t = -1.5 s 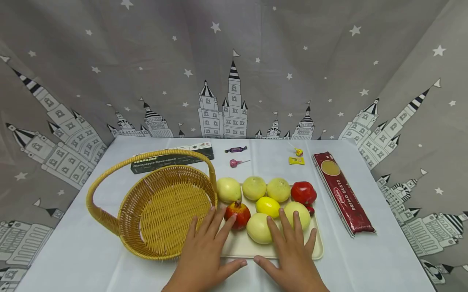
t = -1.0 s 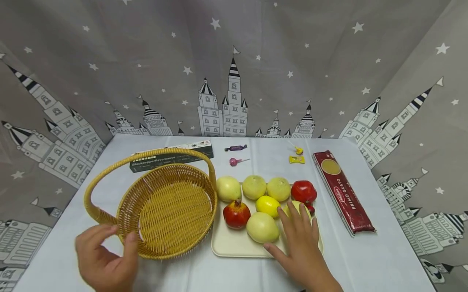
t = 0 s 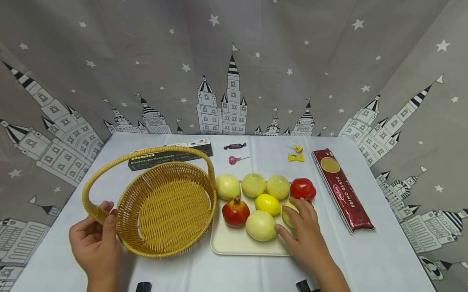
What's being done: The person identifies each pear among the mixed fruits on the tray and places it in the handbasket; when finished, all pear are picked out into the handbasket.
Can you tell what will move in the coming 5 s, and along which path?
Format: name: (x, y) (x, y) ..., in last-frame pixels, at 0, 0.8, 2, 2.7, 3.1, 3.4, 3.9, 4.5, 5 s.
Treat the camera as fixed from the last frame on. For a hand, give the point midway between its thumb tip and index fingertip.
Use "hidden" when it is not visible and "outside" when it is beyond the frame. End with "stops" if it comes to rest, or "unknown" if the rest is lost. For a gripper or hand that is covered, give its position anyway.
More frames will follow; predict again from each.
pale green pear: (293, 214) (298, 223) (169, 224) (152, 233) (147, 244) stops
pale yellow pear: (261, 225) (261, 225) (261, 225) (261, 225) (261, 225) (261, 225) (257, 230) (251, 223) (185, 210)
right hand: (270, 216) (279, 213) (145, 221) (131, 233) (156, 213) (229, 207) (236, 228) (230, 221) (166, 211)

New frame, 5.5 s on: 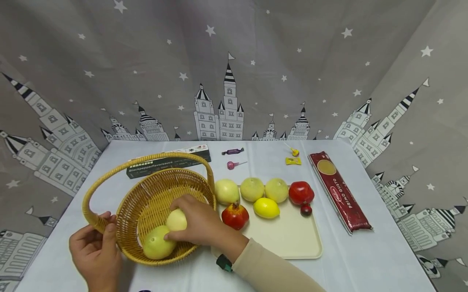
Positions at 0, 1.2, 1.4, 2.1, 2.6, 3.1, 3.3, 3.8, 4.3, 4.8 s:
pale yellow pear: (178, 221) (176, 235) stops
pale green pear: (276, 191) (276, 191) (275, 189) (272, 196) (273, 199) (261, 191) (237, 199) (170, 205) (141, 200) (143, 216)
yellow lemon: (266, 208) (266, 208) (266, 208) (260, 219) (263, 214) stops
red pomegranate: (301, 193) (301, 193) (301, 193) (301, 193) (301, 193) (304, 202) (288, 222) stops
right hand: (160, 223) (258, 180) (259, 178) (255, 183) (256, 188) (242, 180) (218, 192) (148, 204) (115, 196) (116, 207)

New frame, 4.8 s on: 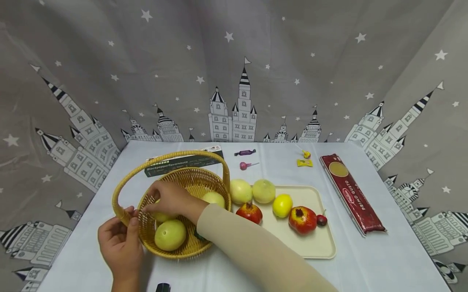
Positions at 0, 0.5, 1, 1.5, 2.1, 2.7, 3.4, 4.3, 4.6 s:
pale green pear: (162, 211) (171, 206) stops
pale green pear: (263, 191) (263, 191) (261, 189) (261, 190) (262, 181) (200, 213) (186, 231) (192, 230) (192, 230)
yellow lemon: (282, 205) (282, 205) (282, 205) (304, 205) (313, 206) stops
red pomegranate: (302, 220) (302, 220) (302, 220) (318, 229) (324, 238) stops
right hand: (138, 202) (198, 195) (246, 176) (248, 180) (246, 172) (180, 211) (165, 229) (217, 191) (230, 184)

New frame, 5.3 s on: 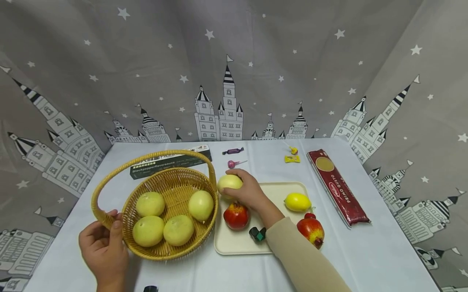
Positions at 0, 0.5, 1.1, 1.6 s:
pale yellow pear: (230, 186) (197, 198) (163, 198) (161, 203)
right hand: (216, 181) (180, 195) (147, 195) (144, 199)

